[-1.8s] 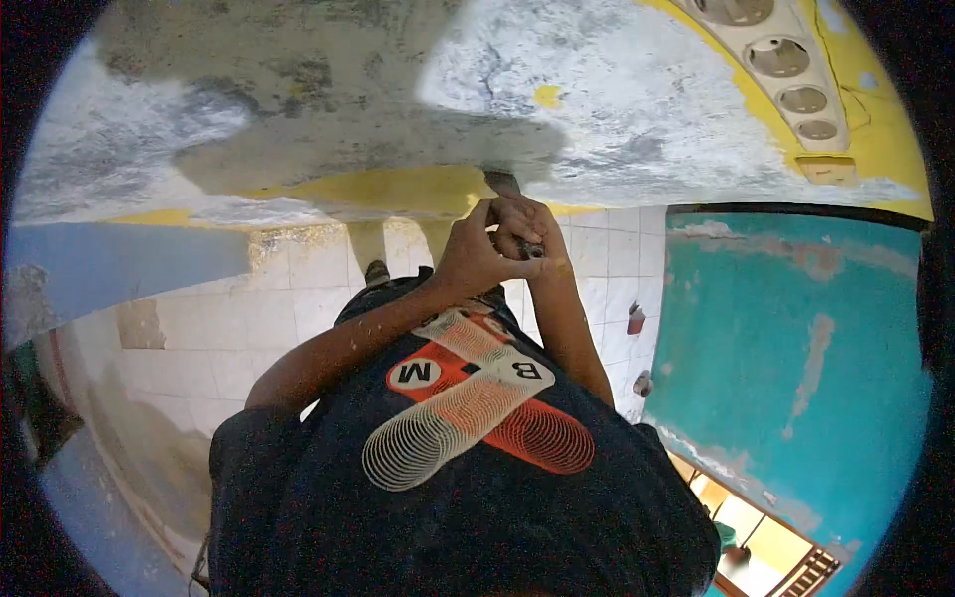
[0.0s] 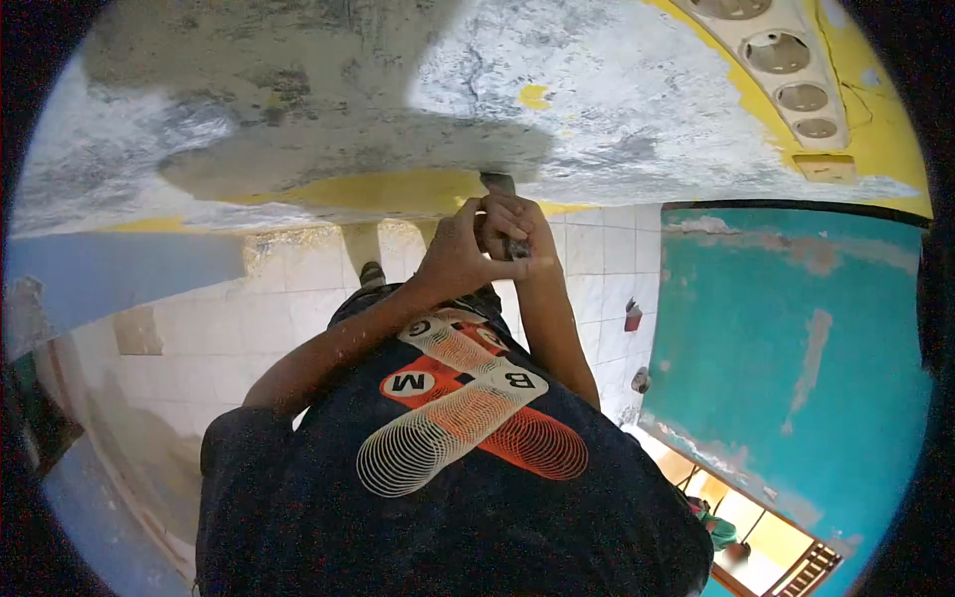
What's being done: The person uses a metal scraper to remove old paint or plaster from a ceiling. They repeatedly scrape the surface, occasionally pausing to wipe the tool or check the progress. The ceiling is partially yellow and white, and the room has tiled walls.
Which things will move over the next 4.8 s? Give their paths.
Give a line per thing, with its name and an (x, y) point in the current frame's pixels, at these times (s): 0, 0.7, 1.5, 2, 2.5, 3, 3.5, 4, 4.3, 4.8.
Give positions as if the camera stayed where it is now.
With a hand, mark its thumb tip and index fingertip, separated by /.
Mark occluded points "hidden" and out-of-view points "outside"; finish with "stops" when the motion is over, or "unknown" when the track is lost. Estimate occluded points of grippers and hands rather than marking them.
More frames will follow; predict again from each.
metal paint scraper: (507, 210) (487, 210) (515, 213) (520, 218) (528, 222) (513, 218) (512, 218) (512, 214) (508, 219) (500, 221)
left hand: (534, 280)/(505, 214) (504, 249)/(478, 219) (547, 268)/(510, 215) (556, 284)/(514, 225) (556, 282)/(519, 220) (547, 277)/(508, 223) (542, 277)/(513, 231) (533, 267)/(514, 236) (528, 280)/(509, 238) (514, 275)/(494, 232)
right hand: (506, 198)/(519, 212) (489, 201)/(483, 213) (508, 198)/(515, 210) (517, 199)/(537, 216) (528, 196)/(533, 211) (514, 194)/(526, 210) (509, 199)/(522, 218) (509, 202)/(510, 216) (505, 203)/(519, 226) (497, 202)/(507, 223)

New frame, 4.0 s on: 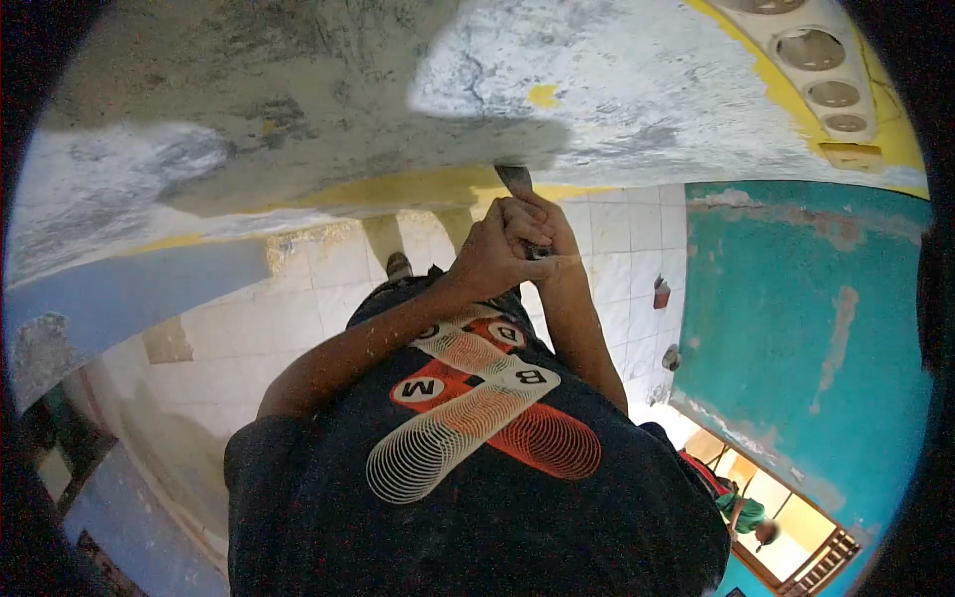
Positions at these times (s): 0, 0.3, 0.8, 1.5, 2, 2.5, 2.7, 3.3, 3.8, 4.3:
left hand: (551, 258)/(530, 226) (546, 272)/(525, 229) (533, 266)/(510, 223) (540, 288)/(523, 239) (542, 271)/(530, 237) (562, 269)/(553, 238) (558, 273)/(545, 239) (555, 279)/(517, 228) (577, 265)/(521, 215) (577, 259)/(523, 212)
right hand: (521, 192)/(524, 206) (518, 193)/(534, 217) (511, 192)/(522, 214) (523, 197)/(535, 227) (520, 187)/(534, 212) (539, 180)/(551, 207) (539, 183)/(547, 211) (529, 199)/(530, 215) (523, 188)/(524, 200) (518, 189)/(520, 202)

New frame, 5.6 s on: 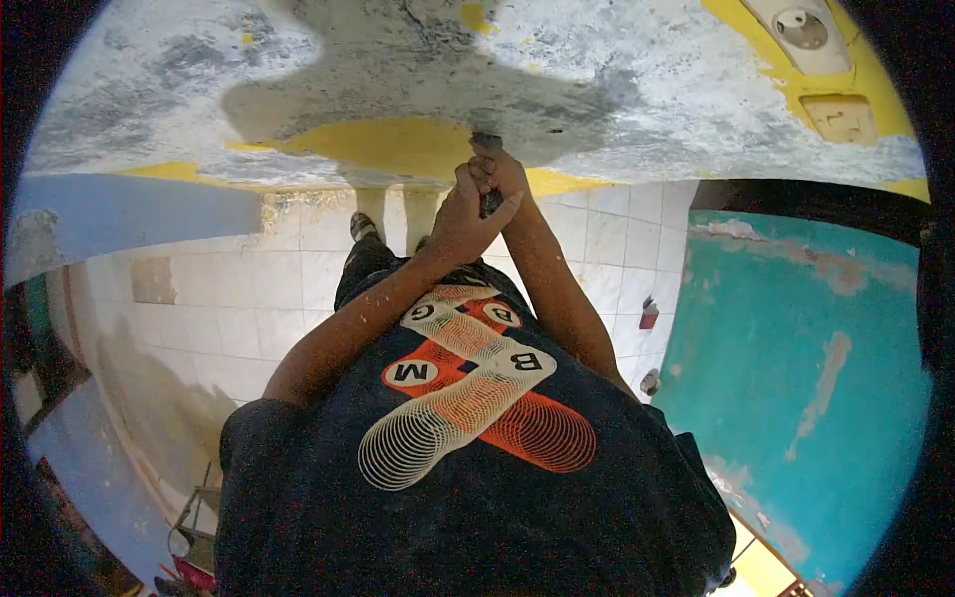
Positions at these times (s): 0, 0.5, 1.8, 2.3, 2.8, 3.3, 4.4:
metal paint scraper: (488, 167) (479, 168) (481, 173) (524, 332) (462, 293) (468, 321) (445, 303)
left hand: (518, 203)/(478, 172) (510, 193)/(471, 174) (483, 190)/(451, 172) (304, 301)/(306, 312) (316, 336)/(314, 341) (291, 325)/(291, 334) (300, 326)/(302, 340)
right hand: (484, 143)/(485, 155) (482, 147)/(481, 158) (474, 147)/(471, 157) (515, 328)/(517, 332) (451, 296)/(459, 280) (457, 313)/(459, 317) (437, 311)/(441, 313)

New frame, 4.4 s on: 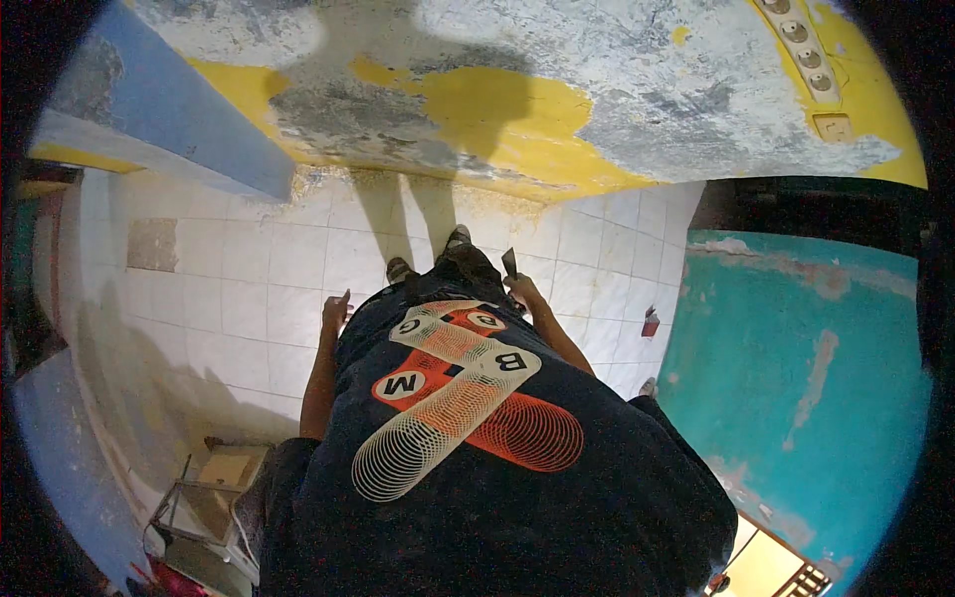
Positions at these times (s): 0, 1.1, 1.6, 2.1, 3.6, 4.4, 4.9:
metal paint scraper: (513, 276) (523, 282) (512, 280) (520, 281) (539, 228) (611, 143) (612, 137)
left hand: (352, 290)/(349, 307) (362, 292)/(354, 308) (356, 291)/(350, 304) (364, 291)/(352, 302) (382, 247)/(374, 256) (626, 171)/(604, 146) (644, 180)/(607, 135)
right hand: (505, 283)/(508, 286) (513, 289)/(515, 290) (501, 283)/(504, 284) (505, 282)/(507, 284) (536, 218)/(536, 221) (607, 131)/(612, 145) (600, 125)/(592, 126)

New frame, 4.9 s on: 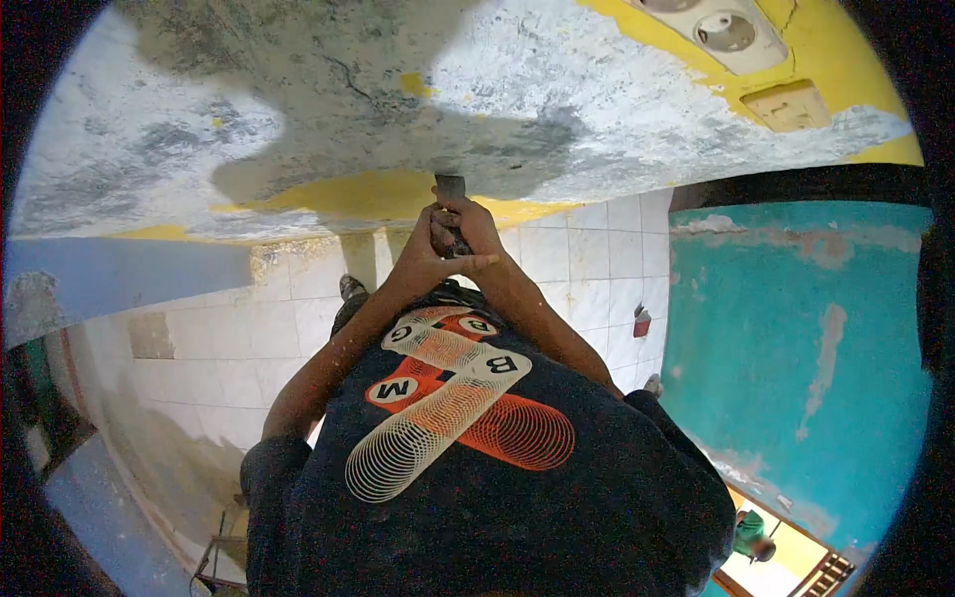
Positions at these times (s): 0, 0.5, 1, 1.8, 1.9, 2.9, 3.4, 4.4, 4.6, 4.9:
left hand: (486, 267)/(450, 209) (472, 276)/(449, 219) (477, 280)/(451, 215) (483, 275)/(456, 217) (483, 275)/(457, 216) (500, 272)/(467, 222) (484, 241)/(451, 208) (476, 255)/(450, 214) stops
right hand: (442, 196)/(436, 200) (442, 202)/(431, 194) (440, 199)/(432, 190) (443, 202)/(434, 198) (442, 199)/(434, 195) (460, 186)/(444, 190) (444, 187)/(441, 192) (439, 194)/(438, 203) (441, 194)/(440, 207) (447, 195)/(440, 200)

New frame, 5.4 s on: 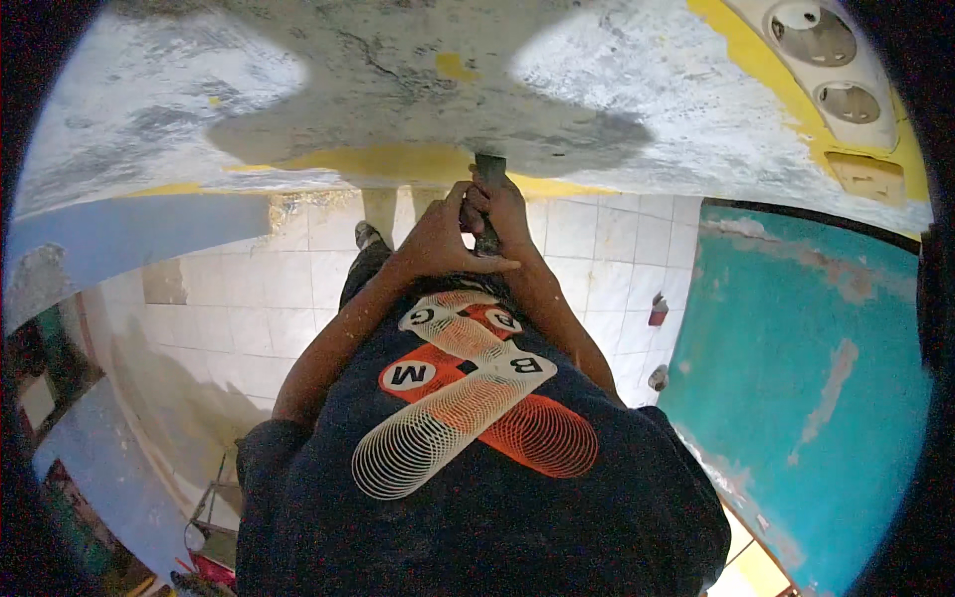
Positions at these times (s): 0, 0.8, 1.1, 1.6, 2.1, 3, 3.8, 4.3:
left hand: (506, 272)/(481, 203) (513, 248)/(486, 197) (509, 263)/(481, 206) (507, 262)/(481, 198) (497, 268)/(479, 204) (505, 249)/(479, 195) (500, 257)/(472, 186) (499, 269)/(479, 200)

